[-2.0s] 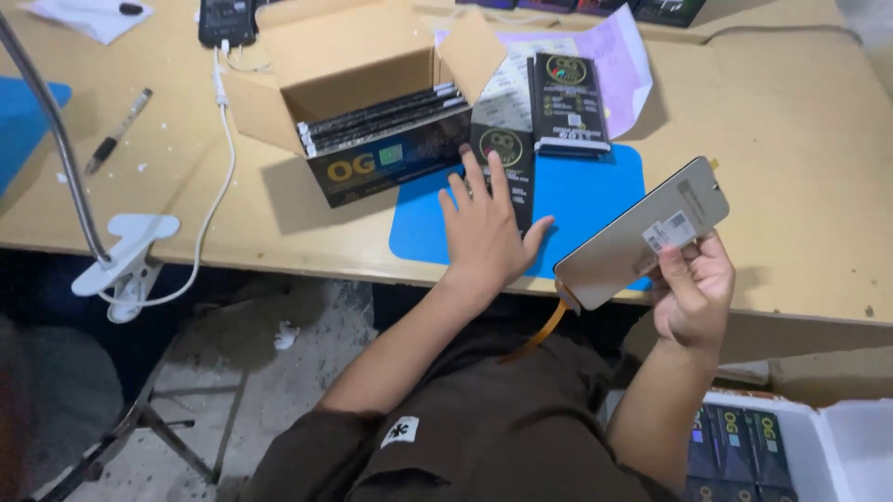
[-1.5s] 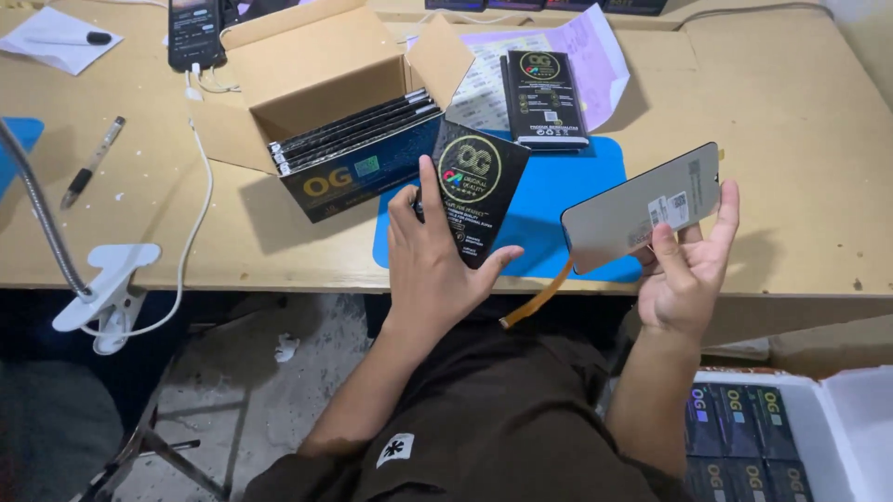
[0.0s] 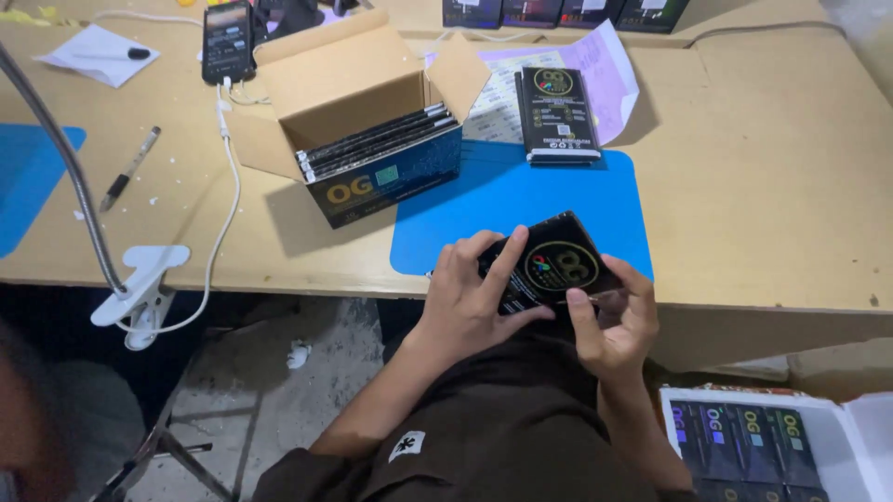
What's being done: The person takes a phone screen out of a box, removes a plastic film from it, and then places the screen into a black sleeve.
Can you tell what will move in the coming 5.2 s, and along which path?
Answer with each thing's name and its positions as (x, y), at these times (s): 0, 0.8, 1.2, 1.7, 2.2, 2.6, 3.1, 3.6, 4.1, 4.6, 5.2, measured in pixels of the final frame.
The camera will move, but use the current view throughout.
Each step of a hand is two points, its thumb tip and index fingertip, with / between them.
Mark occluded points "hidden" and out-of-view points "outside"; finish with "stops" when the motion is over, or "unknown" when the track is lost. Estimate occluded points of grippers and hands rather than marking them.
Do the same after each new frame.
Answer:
black OG sleeve: (541, 268) (370, 115) (382, 119) hidden hidden hidden hidden hidden hidden hidden hidden
black OG sleeve: (558, 112) (558, 112) (558, 112) (558, 112) (586, 103) (534, 207) (543, 288) (542, 280) (504, 224) (499, 228) (458, 217)
phone screen with orange flex cable: hidden hidden hidden hidden hidden hidden hidden (673, 284) (697, 277) (586, 275) (554, 207)
left hand: (548, 306)/(527, 228) (343, 137)/(373, 97) (370, 129)/(368, 126) (377, 127)/(373, 128) (390, 128)/(387, 111) (577, 289)/(473, 158) (582, 303)/(589, 254) (558, 264)/(597, 258) (547, 260)/(523, 210) (547, 292)/(546, 293) (544, 298)/(538, 289)
right hand: (570, 293)/(609, 259) (617, 274)/(611, 270) (593, 268)/(584, 262) (572, 131)/(605, 139) (622, 139)/(640, 119) (546, 293)/(558, 270) (665, 333)/(662, 294) (699, 300)/(690, 314) (785, 286)/(768, 310) (633, 275)/(610, 291) (568, 261)/(555, 249)

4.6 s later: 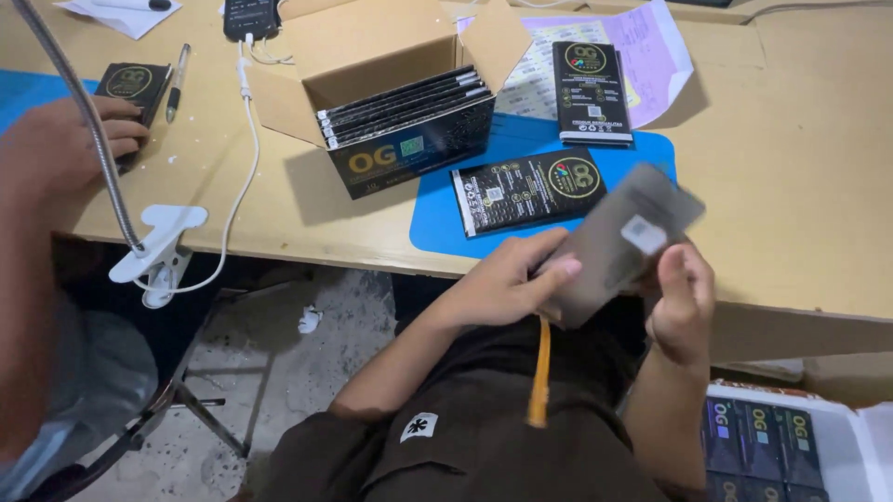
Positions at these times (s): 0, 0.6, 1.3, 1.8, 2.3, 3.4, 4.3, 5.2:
black OG sleeve: (530, 192) (491, 174) (323, 409) (323, 409) (323, 409) (323, 409) (323, 409) (363, 239)
phone screen with orange flex cable: (618, 247) (591, 173) (614, 164) (632, 154) (613, 174) (611, 184) (602, 191) (616, 182)
left hand: (577, 262)/(575, 263) (573, 268)/(566, 259) (352, 321)/(330, 310) unknown
right hand: (670, 250)/(640, 267) (600, 232)/(587, 219) (626, 221)/(617, 211) (641, 217)/(633, 209) (624, 232)/(616, 209) (621, 247)/(608, 232) (613, 252)/(603, 234) (627, 242)/(616, 227)

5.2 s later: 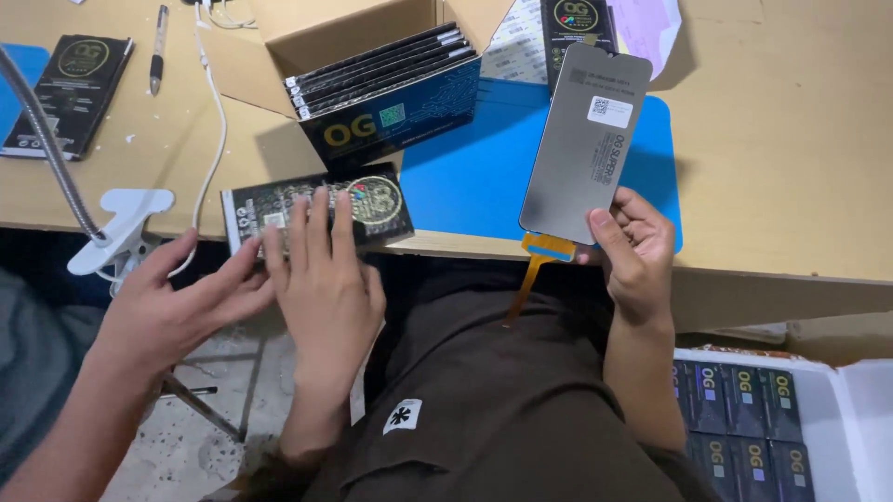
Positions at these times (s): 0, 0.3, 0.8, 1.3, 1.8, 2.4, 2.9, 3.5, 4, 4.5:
black OG sleeve: (318, 212) (358, 248) (603, 29) (523, 61) (533, 88) stops
phone screen with orange flex cable: (585, 144) (581, 149) (729, 126) (693, 126) (650, 135) (573, 161) (590, 147) (593, 148) (581, 160) (573, 157)
left hand: (350, 261)/(343, 200) (372, 269)/(381, 226) (525, 113)/(580, 32) (526, 47)/(501, 32) (597, 144)/(567, 166) (533, 256)/(559, 284) (538, 266)/(550, 266) (541, 355)/(558, 340) (570, 399)/(582, 337) (563, 285)/(574, 261)
right hand: (596, 207)/(585, 192) (593, 210)/(584, 195) (712, 200)/(701, 222) (691, 199)/(679, 185) (645, 210)/(637, 192) (593, 223)/(580, 201) (598, 217)/(589, 200) (602, 210)/(591, 195) (592, 220)/(581, 206) (584, 220)/(574, 201)

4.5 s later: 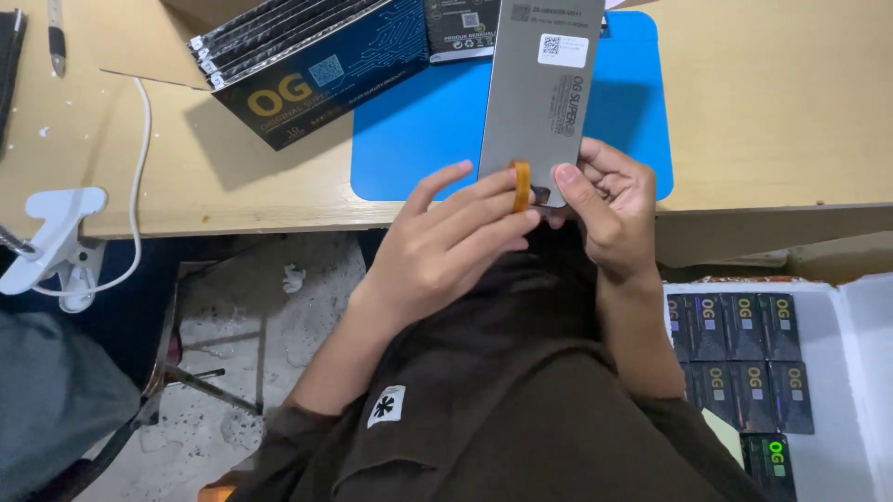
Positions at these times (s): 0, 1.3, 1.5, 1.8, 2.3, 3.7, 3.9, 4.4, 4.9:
phone screen with orange flex cable: (539, 95) (517, 123) (519, 125) (533, 132) (518, 124) (523, 160) (529, 200) (528, 187) (527, 176)
clear printed plastic film: hidden (517, 123) (519, 125) (533, 132) (503, 179) (539, 164) (541, 186) (536, 174) (536, 181)
left hand: (537, 246)/(545, 220) (439, 134)/(439, 120) (445, 137)/(450, 113) (471, 174)/(469, 128) (464, 184)/(463, 157) (469, 195)/(482, 126) (465, 200)/(494, 168) (448, 158)/(492, 142) (447, 152)/(458, 188)
right hand: (559, 167)/(547, 146) (623, 154)/(626, 137) (621, 157)/(632, 139) (636, 146)/(642, 141) (534, 252)/(536, 253) (647, 181)/(713, 151) (657, 144)/(706, 98) (660, 151)/(698, 121) (670, 165)/(712, 140)

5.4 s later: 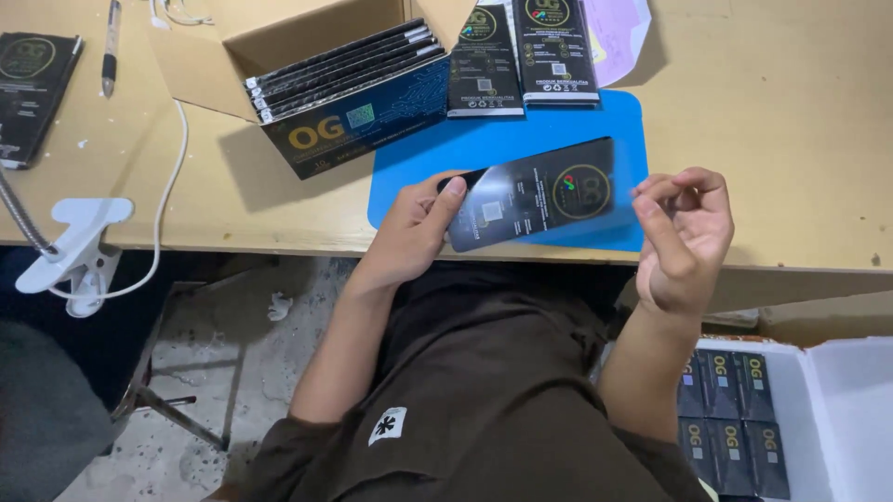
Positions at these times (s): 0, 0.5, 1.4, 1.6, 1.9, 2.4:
phone screen with orange flex cable: (527, 188) (513, 172) (514, 165) (513, 168) (513, 177) (515, 225)
clear printed plastic film: (539, 199) (517, 173) (514, 165) (513, 168) (513, 177) (515, 225)
left hand: (462, 180)/(476, 210) (441, 173)/(471, 161) (446, 182)/(477, 160) (444, 185)/(474, 165) (442, 178)/(475, 161) (440, 185)/(473, 202)
right hand: (642, 200)/(678, 182) (644, 189)/(658, 184) (536, 197)/(548, 163) (566, 189)/(579, 154) (584, 196)/(594, 157) (587, 226)/(591, 230)

